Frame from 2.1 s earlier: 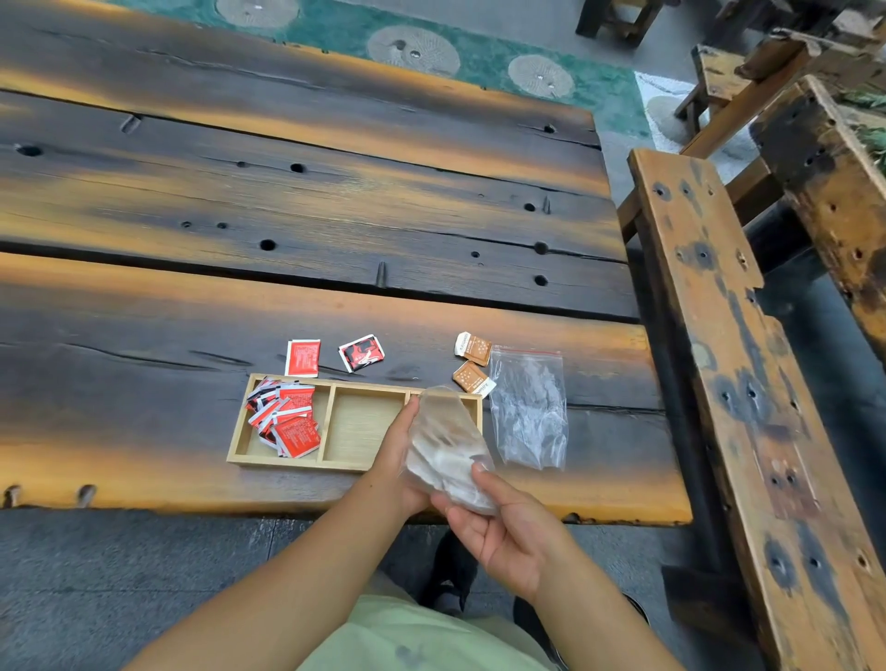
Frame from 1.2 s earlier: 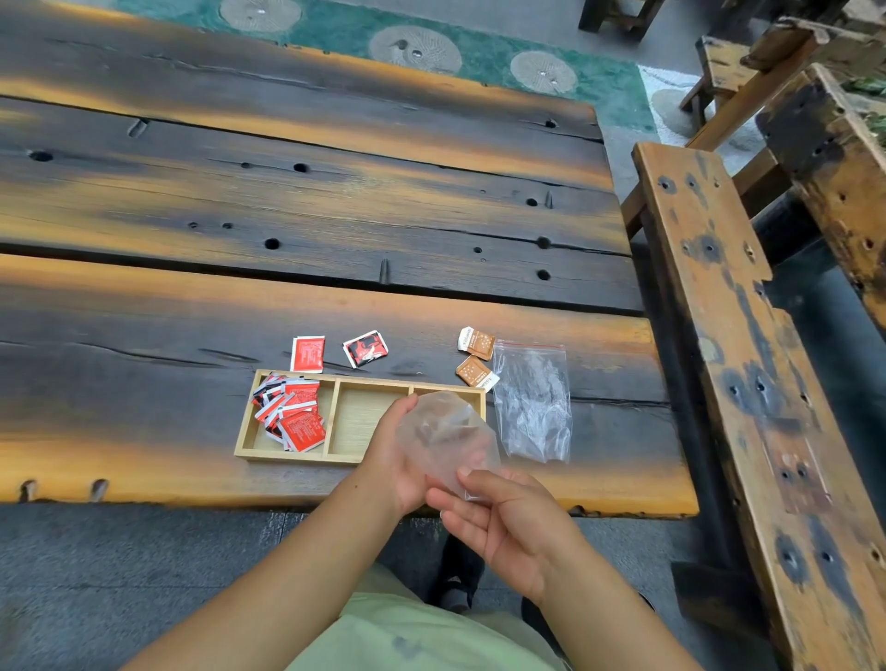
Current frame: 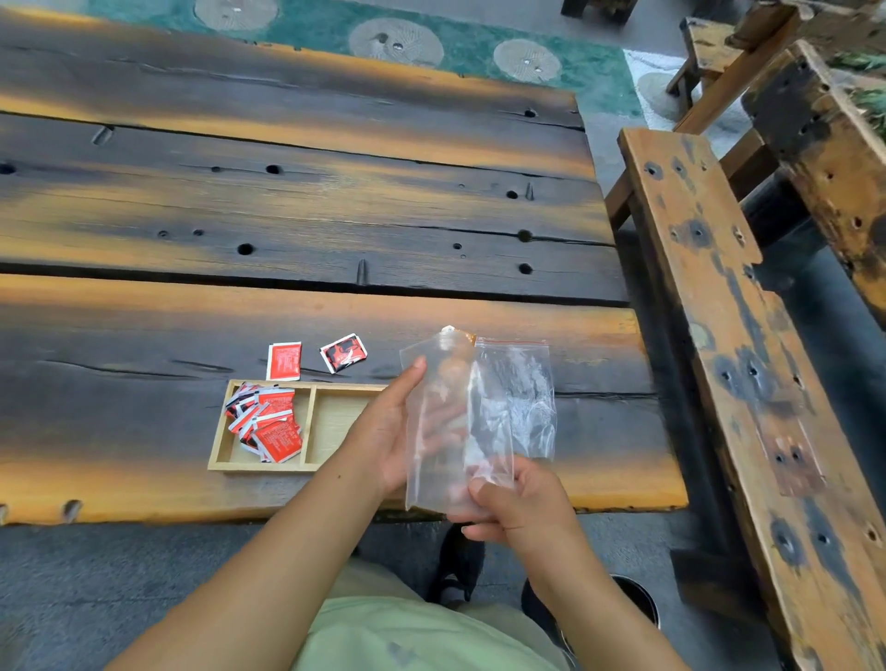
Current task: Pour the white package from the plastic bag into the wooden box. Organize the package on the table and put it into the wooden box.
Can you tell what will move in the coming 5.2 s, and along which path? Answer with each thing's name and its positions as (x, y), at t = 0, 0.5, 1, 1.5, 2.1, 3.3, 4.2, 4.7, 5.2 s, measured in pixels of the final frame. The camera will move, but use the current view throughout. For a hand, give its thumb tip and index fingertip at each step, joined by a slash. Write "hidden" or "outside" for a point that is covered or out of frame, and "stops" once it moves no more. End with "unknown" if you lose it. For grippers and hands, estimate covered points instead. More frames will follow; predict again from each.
clear zip bag: (457, 426) (529, 418) (525, 399) (525, 402) (583, 409) (594, 409) stops
clear zip bag: (526, 398) (526, 400) (526, 402) (526, 403) (580, 412) (590, 414) stops
brown and white packet: (455, 340) (455, 340) (455, 340) (455, 340) (455, 340) (455, 340) (467, 344) (434, 334) (414, 404)
brown and white packet: (454, 371) (454, 371) (454, 371) (454, 371) (454, 371) (454, 371) (456, 377) (473, 362) (447, 407)
left hand: (434, 365)/(453, 381) (516, 385)/(514, 369) (498, 370)/(499, 362) (485, 379)/(480, 356) (555, 392)/(553, 397) (461, 366)/(462, 364) (457, 344)/(459, 328) (430, 329)/(425, 328) (402, 397)/(399, 394)
right hand: (472, 487)/(464, 476) (552, 405)/(553, 416) (555, 407)/(566, 413) (548, 400)/(558, 395) (613, 409)/(621, 414) (543, 366)/(537, 360) (457, 377)/(473, 368) (478, 365)/(484, 368) (459, 418)/(459, 420)

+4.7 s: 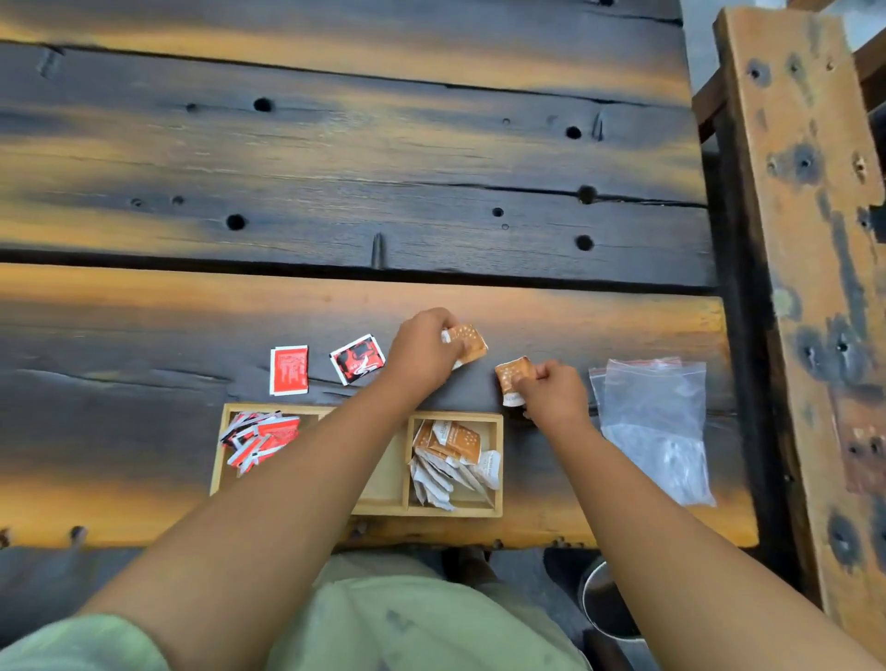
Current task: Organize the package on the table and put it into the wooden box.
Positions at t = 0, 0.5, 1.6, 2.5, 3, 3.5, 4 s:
brown and white packet: (467, 344) (440, 440) (438, 446) hidden hidden hidden hidden
brown and white packet: (514, 379) (480, 451) (472, 450) hidden hidden hidden hidden
left hand: (461, 338)/(455, 334) (426, 430)/(423, 427) (401, 469)/(415, 460) (423, 494)/(436, 447) (421, 489)/(443, 435) (436, 472)/(447, 438) (438, 469)/(429, 458)
right hand: (519, 379)/(526, 387) (494, 460)/(494, 467) (466, 496)/(472, 491) (456, 501)/(477, 454) (444, 495)/(468, 437) (466, 476)/(458, 460) (471, 451)/(466, 463)

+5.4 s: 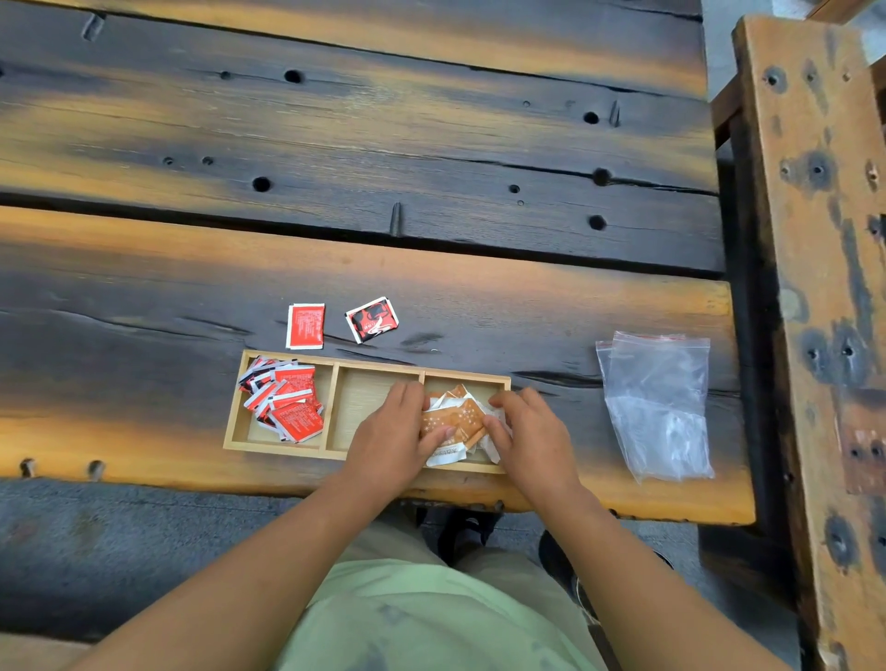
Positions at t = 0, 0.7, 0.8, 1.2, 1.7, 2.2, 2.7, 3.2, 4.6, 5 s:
bunch of white and brown packets: (457, 425) (457, 424) (456, 423) (459, 428) (463, 426) (452, 436) (420, 419) stops
pile of red packets: (281, 398) (281, 398) (281, 398) (281, 398) (281, 398) (281, 398) (295, 398) (300, 396) (304, 402) (303, 403)
left hand: (449, 425)/(426, 409) (453, 421)/(424, 406) (453, 421)/(424, 406) (458, 418)/(423, 407) (463, 407)/(422, 398) (414, 440)/(391, 434) (257, 401)/(253, 397) (268, 391)/(263, 368) (279, 391)/(253, 372) (274, 377)/(257, 378)
right hand: (485, 415)/(490, 399) (489, 426)/(509, 435) (489, 424)/(504, 441) (478, 435)/(489, 427) (467, 440)/(470, 409) (468, 451)/(466, 424) (312, 429)/(306, 417) (296, 411)/(315, 384) (295, 394)/(319, 385) (300, 388)/(308, 389)

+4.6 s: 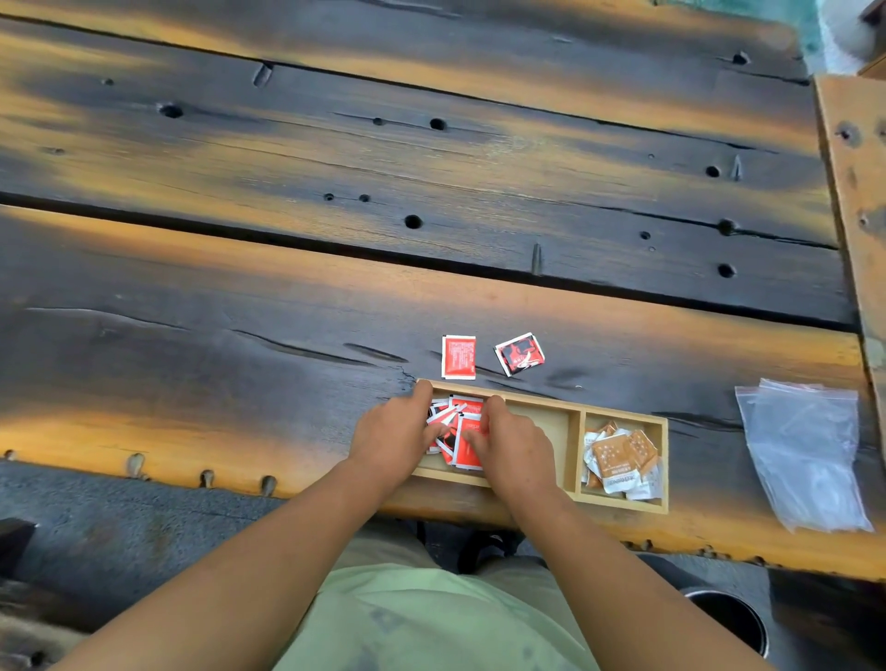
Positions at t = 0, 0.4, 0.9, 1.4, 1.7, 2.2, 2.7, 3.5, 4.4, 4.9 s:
red packet: (458, 357) (458, 357) (463, 357) (467, 363) (482, 362) (448, 377) (431, 424) (435, 423) stops
red and black packet: (519, 354) (519, 354) (513, 356) (510, 355) (512, 353) (492, 380) (471, 432) stops
left hand: (448, 419)/(425, 400) (447, 406)/(431, 406) (460, 354)/(459, 334) (460, 370)/(451, 337) (471, 359)/(471, 342) (443, 376)/(438, 377) (427, 419)/(417, 416) (438, 426)/(413, 416) (516, 402)/(513, 379) (711, 422)/(705, 403)
right hand: (467, 423)/(487, 416) (474, 418)/(482, 420) (521, 362)/(520, 342) (521, 367)/(527, 337) (516, 363)/(529, 337) (494, 384)/(504, 391) (475, 432)/(490, 451) (471, 425)/(502, 455) (553, 409)/(566, 414) (751, 438)/(753, 424)

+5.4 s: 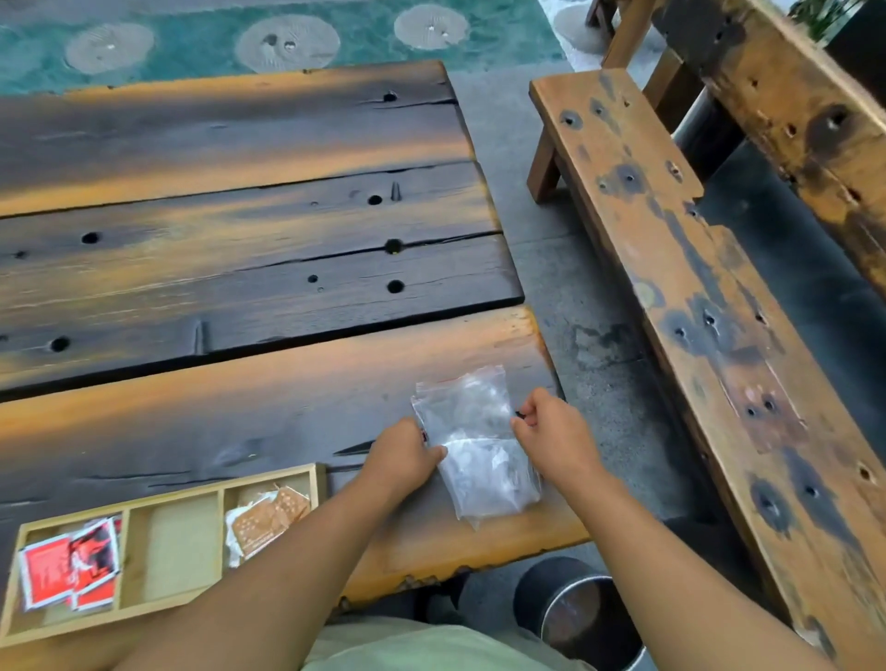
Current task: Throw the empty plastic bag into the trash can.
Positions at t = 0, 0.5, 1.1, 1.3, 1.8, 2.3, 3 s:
clear zip bag: (478, 443) (491, 447) (536, 488) (565, 552) outside outside (600, 646)
clear zip bag: (472, 447) (485, 450) (532, 490) (560, 552) outside outside (595, 644)
left hand: (442, 446)/(426, 456) (466, 445)/(456, 452) (498, 471)/(510, 467) (518, 517)/(525, 517) (618, 651)/(633, 667) outside (593, 609)/(597, 611)
right hand: (515, 415)/(526, 413) (517, 443)/(533, 447) (571, 515)/(582, 528) (598, 591)/(612, 623) outside outside outside

